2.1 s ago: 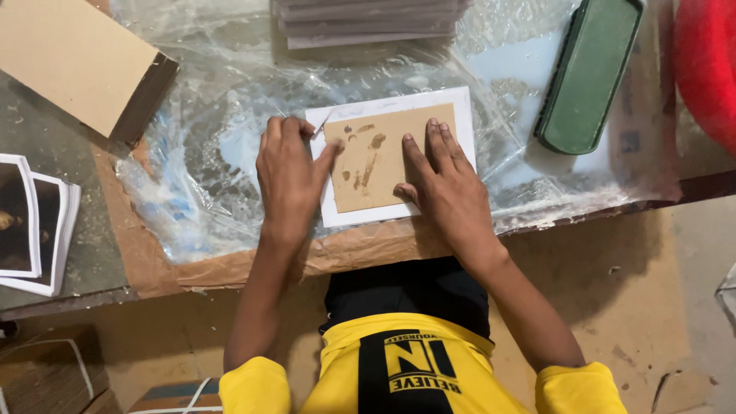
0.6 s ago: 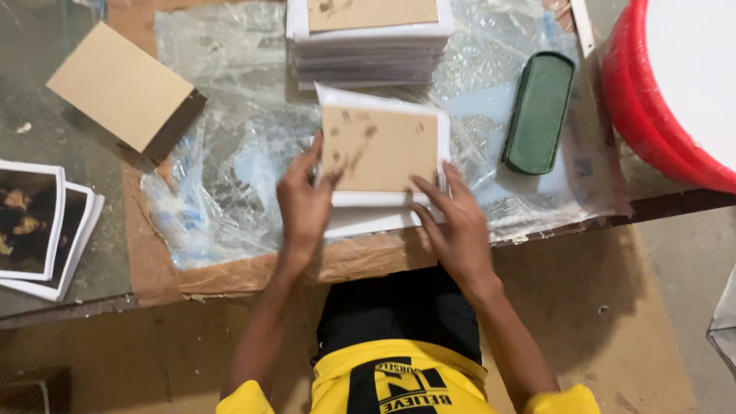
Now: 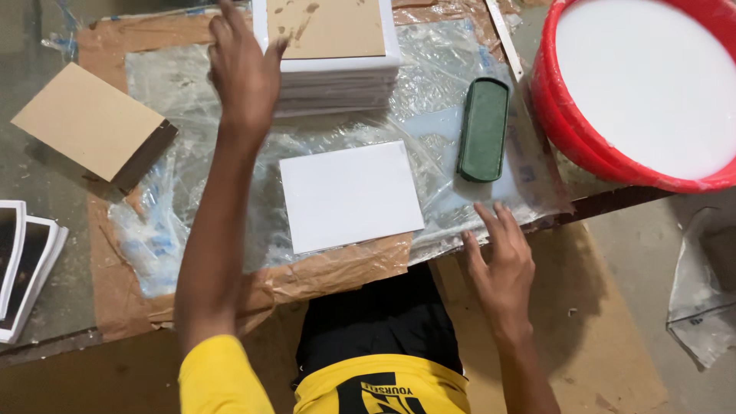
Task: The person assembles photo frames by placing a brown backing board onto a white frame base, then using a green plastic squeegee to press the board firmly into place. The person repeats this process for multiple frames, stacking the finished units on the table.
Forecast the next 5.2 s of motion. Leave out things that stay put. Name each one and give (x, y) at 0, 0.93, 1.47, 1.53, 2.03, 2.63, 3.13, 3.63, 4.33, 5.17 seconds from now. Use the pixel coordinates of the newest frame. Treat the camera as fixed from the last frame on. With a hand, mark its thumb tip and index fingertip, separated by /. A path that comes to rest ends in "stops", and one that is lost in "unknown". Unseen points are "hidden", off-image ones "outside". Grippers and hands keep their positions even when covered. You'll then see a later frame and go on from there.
green plastic brush: (484, 130) (454, 162) (280, 183) (336, 156) (496, 129) stops
white paper sheet: (351, 197) (351, 197) (351, 197) (351, 197) (351, 197) (351, 197) (351, 197) (351, 197) (351, 197) (367, 189)
brown backing board: hidden hidden hidden hidden hidden (183, 130) (361, 192) stops
left hand: (281, 53)/(224, 5) (334, 239)/(337, 193) (427, 300)/(421, 269) (402, 313)/(386, 281) (150, 113)/(106, 122) (178, 169)/(163, 145) (327, 245)/(344, 212) (323, 199)/(295, 166) (324, 191)/(293, 166) (298, 174)/(289, 175)
right hand: (469, 232)/(482, 204) (427, 184)/(451, 132) (279, 216)/(282, 150) (317, 192)/(333, 123) (429, 194)/(435, 160) (418, 199)/(411, 171) (414, 207)/(410, 182) (386, 194)/(382, 166) (370, 215)/(369, 186) (372, 216)/(373, 185)

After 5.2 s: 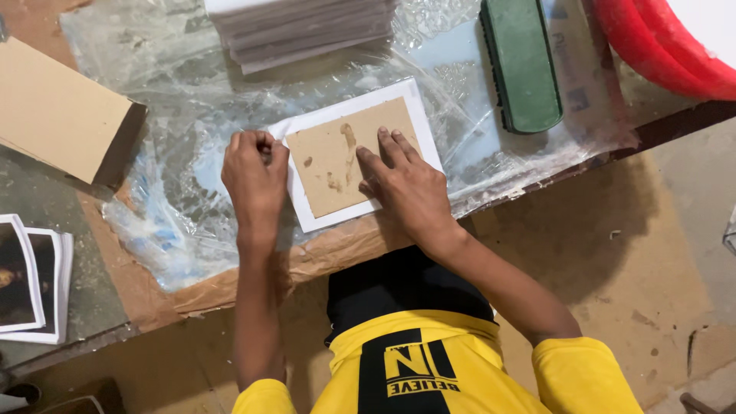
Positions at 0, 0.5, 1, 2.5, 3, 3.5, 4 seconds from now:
green plastic brush: (521, 60) (521, 60) (521, 60) (232, 185) (525, 77) (504, 72) (504, 72)
brown backing board: hidden hidden hidden hidden hidden (123, 94) (353, 156)
left hand: (277, 143)/(268, 144) (323, 191)/(278, 138) unknown
right hand: (365, 185)/(363, 150) (370, 184)/(368, 151) (484, 208)/(487, 183) (249, 236)/(235, 162) (494, 137)/(508, 97) (415, 174)/(411, 139) (416, 168)/(410, 134)

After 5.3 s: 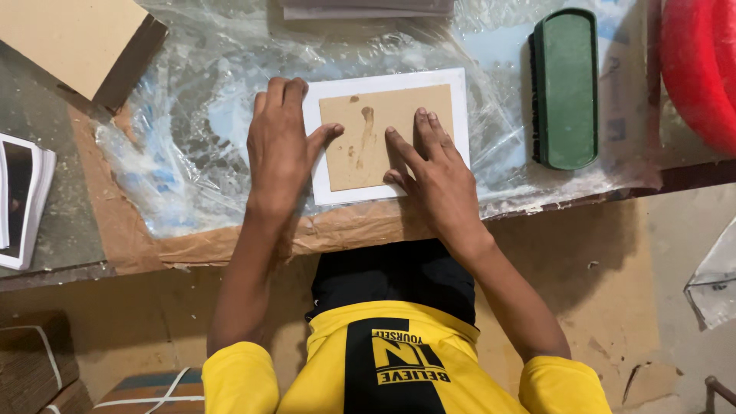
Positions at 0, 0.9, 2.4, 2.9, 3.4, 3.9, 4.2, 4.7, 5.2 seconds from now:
left hand: (341, 132)/(305, 86) (338, 130)/(302, 88) (336, 129)/(302, 100) (338, 126)/(302, 92) (336, 124)/(298, 94) (338, 118)/(303, 90) (340, 115)/(305, 91) (343, 111)/(303, 76) (340, 100)/(298, 62)
right hand: (387, 178)/(391, 131) (387, 176)/(391, 132) (387, 171)/(389, 127) (387, 169)/(392, 126) (387, 167)/(393, 125) (391, 164)/(397, 121) (391, 161)/(397, 119) (393, 158)/(399, 117) (394, 149)/(399, 109)

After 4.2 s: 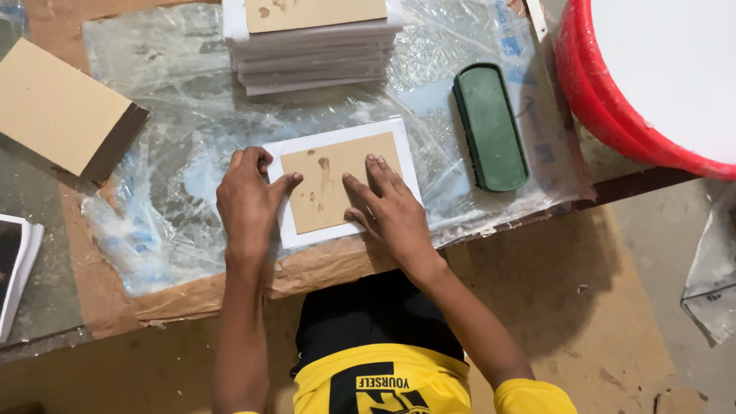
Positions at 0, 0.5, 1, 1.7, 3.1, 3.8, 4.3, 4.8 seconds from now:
left hand: (299, 179)/(267, 163) (301, 175)/(266, 151) (297, 167)/(260, 141) (298, 168)/(268, 158) (292, 236)/(278, 226) (303, 255)/(272, 236) (298, 259)/(284, 242) (302, 266)/(296, 244)
right hand: (346, 212)/(346, 176) (348, 210)/(347, 175) (347, 202)/(347, 168) (351, 211)/(350, 180) (362, 225)/(361, 197) (418, 190)/(423, 172) (424, 192)/(423, 180) (375, 208)/(372, 183)

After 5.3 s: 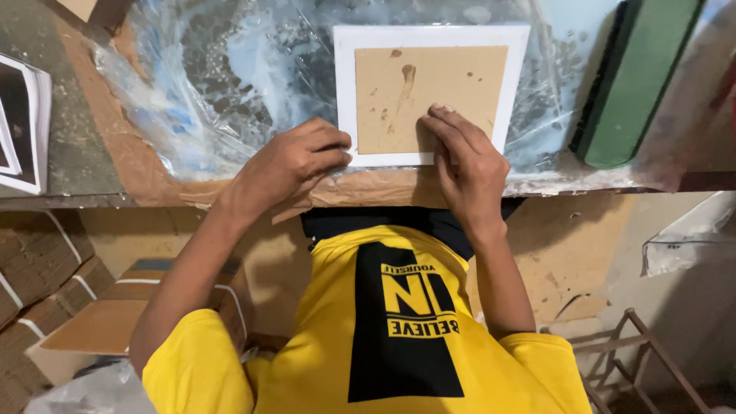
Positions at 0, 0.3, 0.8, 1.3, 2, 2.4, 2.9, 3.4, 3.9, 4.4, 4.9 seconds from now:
green plastic brush: (635, 71) (635, 71) (635, 71) (650, 63) (457, 180) (700, 81) (662, 94) stops
white paper sheet: (428, 97) (428, 97) (428, 97) (428, 97) (428, 97) (428, 97) (428, 97) (429, 105) (426, 123) (420, 106) (450, 53)
brown backing board: (428, 100) (428, 100) (428, 100) (428, 100) (428, 100) (428, 100) (428, 100) (428, 109) (427, 124) (420, 110) (451, 55)
left hand: (340, 169)/(347, 158) (340, 168)/(346, 155) (334, 158)/(348, 152) (298, 153)/(301, 134) (316, 179)/(325, 159) (345, 177)/(349, 167) (330, 169)/(340, 164) (350, 175)/(349, 164) (387, 148)/(350, 76) (371, 132)/(345, 35) (384, 79)/outside
right hand: (444, 148)/(429, 117) (445, 145)/(430, 115) (448, 145)/(431, 119) (587, 131)/(650, 72) (477, 198)/(455, 188) (638, 158)/(672, 113) (456, 159)/(441, 124) (453, 151)/(450, 122) (456, 172)/(457, 152) (482, 172)/(488, 138) (506, 115)/(584, 5)

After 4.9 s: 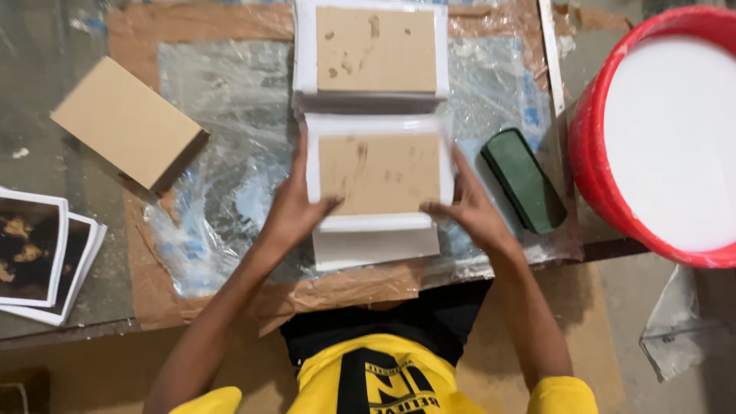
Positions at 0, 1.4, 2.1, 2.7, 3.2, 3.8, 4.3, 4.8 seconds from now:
green plastic brush: (523, 182) (492, 190) (350, 187) (427, 197) (512, 181) (501, 159) (508, 180) (508, 180)
white paper sheet: (378, 173) hidden hidden hidden hidden (380, 96) stops
brown backing board: (379, 174) hidden hidden hidden hidden (383, 92) stops
brown backing board: hidden hidden hidden hidden hidden (144, 152) (129, 115) (129, 127)
left hand: (339, 194)/(297, 122) (441, 269)/(440, 238) (395, 330)/(399, 302) (307, 334)/(309, 318) (347, 296)/(350, 285) (190, 143)/(157, 162) (139, 159)/(130, 147) (155, 174)/(156, 158)
right hand: (423, 203)/(449, 135) (465, 206)/(491, 158) (332, 214)/(343, 158) (407, 226)/(434, 184) (502, 177)/(533, 163) (478, 181)/(503, 145) (439, 249)/(436, 230) (419, 258)/(409, 241)

